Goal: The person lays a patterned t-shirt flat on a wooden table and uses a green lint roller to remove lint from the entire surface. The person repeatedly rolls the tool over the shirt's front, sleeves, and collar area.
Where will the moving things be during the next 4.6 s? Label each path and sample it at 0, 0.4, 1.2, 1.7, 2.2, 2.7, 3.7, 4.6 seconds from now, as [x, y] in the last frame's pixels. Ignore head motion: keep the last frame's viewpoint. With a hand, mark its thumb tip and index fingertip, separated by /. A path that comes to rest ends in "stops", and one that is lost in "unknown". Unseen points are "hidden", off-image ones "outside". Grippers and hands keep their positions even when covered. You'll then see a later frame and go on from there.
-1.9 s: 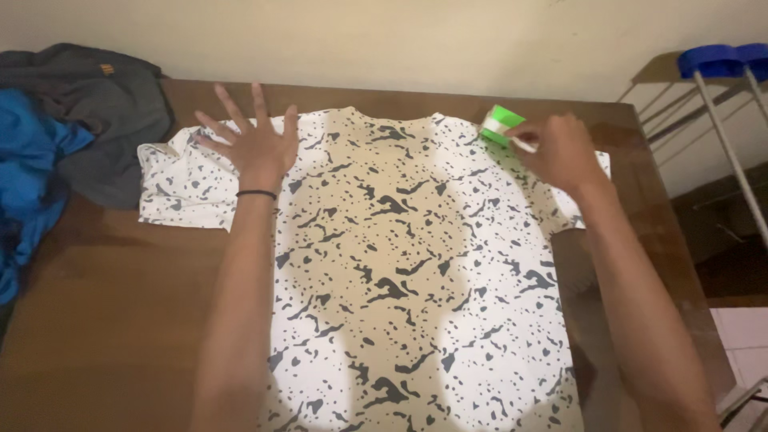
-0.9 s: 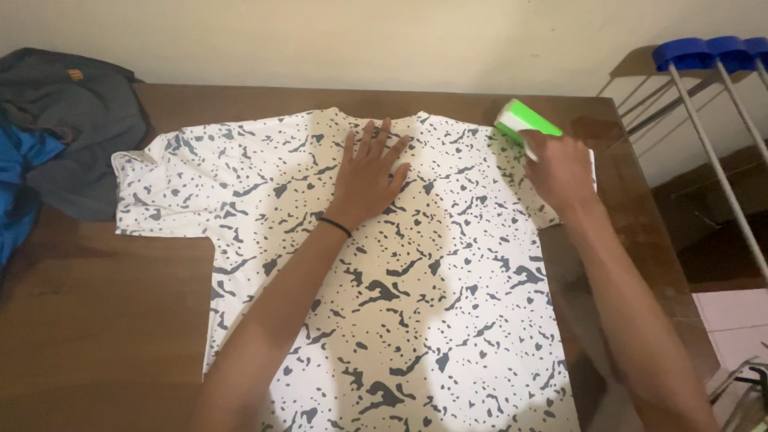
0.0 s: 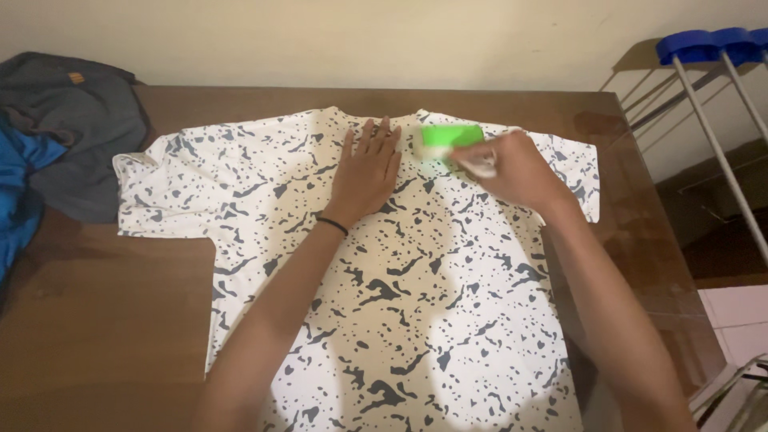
green lint roller: [449, 140] [460, 296] [411, 140] [423, 356] [374, 129] [390, 245] [313, 126] [400, 377]
left hand: [397, 157]/[395, 127] [398, 160]/[398, 131] [347, 149]/[336, 115] [348, 148]/[338, 115] [333, 145]/[329, 113] [344, 140]/[324, 114] [223, 217]/[212, 186] [204, 217]/[193, 178]
right hand: [470, 174]/[447, 159] [488, 309]/[459, 295] [437, 181]/[406, 159] [454, 357]/[431, 362] [402, 157]/[376, 148] [411, 280]/[392, 274] [327, 146]/[307, 139] [446, 392]/[420, 403]

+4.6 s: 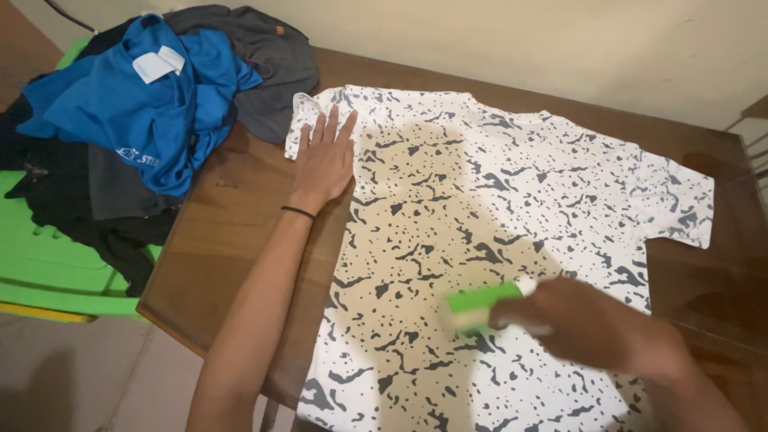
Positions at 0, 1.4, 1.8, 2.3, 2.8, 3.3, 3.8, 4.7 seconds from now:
green lint roller: [482, 305] [403, 229] [426, 93] [398, 222] [411, 187] [420, 116] [383, 304] [371, 352]
left hand: [351, 144]/[351, 113] [341, 146]/[337, 121] [344, 153]/[352, 134] [353, 161]/[359, 159] [360, 165]/[360, 150] [362, 162]/[360, 150] [370, 180]/[360, 151] [371, 183]/[363, 149]
right hand: [522, 325]/[493, 332] [417, 264]/[398, 256] [431, 128]/[408, 122] [400, 277]/[393, 263] [417, 227]/[399, 218] [423, 167]/[400, 143] [389, 374]/[362, 346] outside/[353, 401]

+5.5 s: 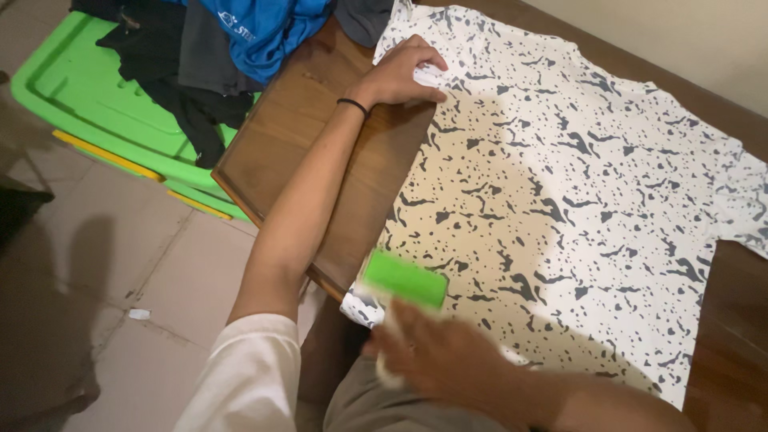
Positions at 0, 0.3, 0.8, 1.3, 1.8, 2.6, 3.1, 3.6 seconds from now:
green lint roller: [403, 283] [423, 230] [390, 308] [446, 169] [413, 233] [431, 237] [452, 214] [462, 169]
right hand: [400, 357]/[385, 332] [413, 285]/[397, 257] [365, 390]/[373, 351] [415, 236]/[422, 209] [407, 297]/[387, 267] [431, 290]/[411, 270] [439, 268]/[428, 241] [445, 215]/[437, 197]

